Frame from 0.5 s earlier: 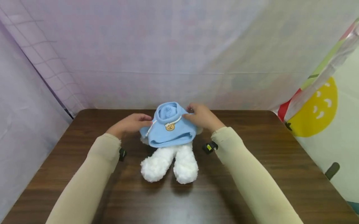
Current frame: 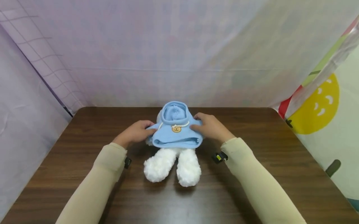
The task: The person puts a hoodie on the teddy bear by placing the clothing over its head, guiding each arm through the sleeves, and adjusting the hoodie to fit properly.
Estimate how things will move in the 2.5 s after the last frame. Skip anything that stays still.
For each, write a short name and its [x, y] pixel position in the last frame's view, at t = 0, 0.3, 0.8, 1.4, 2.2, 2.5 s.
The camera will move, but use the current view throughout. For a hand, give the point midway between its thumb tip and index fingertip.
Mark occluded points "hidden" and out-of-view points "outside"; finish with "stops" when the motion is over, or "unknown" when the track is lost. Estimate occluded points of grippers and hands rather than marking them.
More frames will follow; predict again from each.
white teddy bear: [176, 152] [184, 163] [185, 173] [186, 164] stops
small light blue hoodie: [176, 128] [183, 137] [185, 143] [182, 142] [182, 127] hidden
left hand: [163, 129] [166, 139] [168, 144] [163, 140] [163, 122] unknown
right hand: [196, 123] [202, 130] [204, 137] [204, 133] [205, 116] unknown

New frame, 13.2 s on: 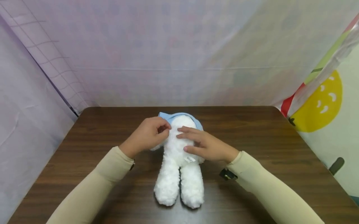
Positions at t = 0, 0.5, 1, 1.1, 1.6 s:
left hand: [175, 131] [176, 146] [182, 130] [183, 130] [185, 133]
right hand: [187, 141] [189, 142] [195, 128] stops

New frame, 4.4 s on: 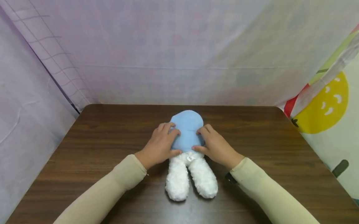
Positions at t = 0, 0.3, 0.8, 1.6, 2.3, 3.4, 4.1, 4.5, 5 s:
left hand: [185, 143] [187, 138] [186, 141] [182, 148] [187, 140] stops
right hand: [199, 141] [196, 136] [196, 140] [199, 145] [197, 134] [198, 141] [195, 137] stops

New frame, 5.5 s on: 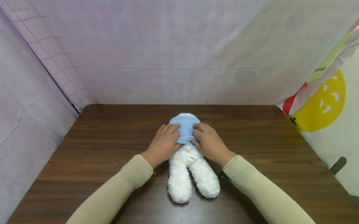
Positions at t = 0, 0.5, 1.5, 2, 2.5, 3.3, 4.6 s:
left hand: [185, 140] [184, 142] [185, 142] [185, 151] [181, 149] [178, 158] unknown
right hand: [197, 139] [199, 143] [202, 135] [200, 150] [203, 147] [205, 154] unknown

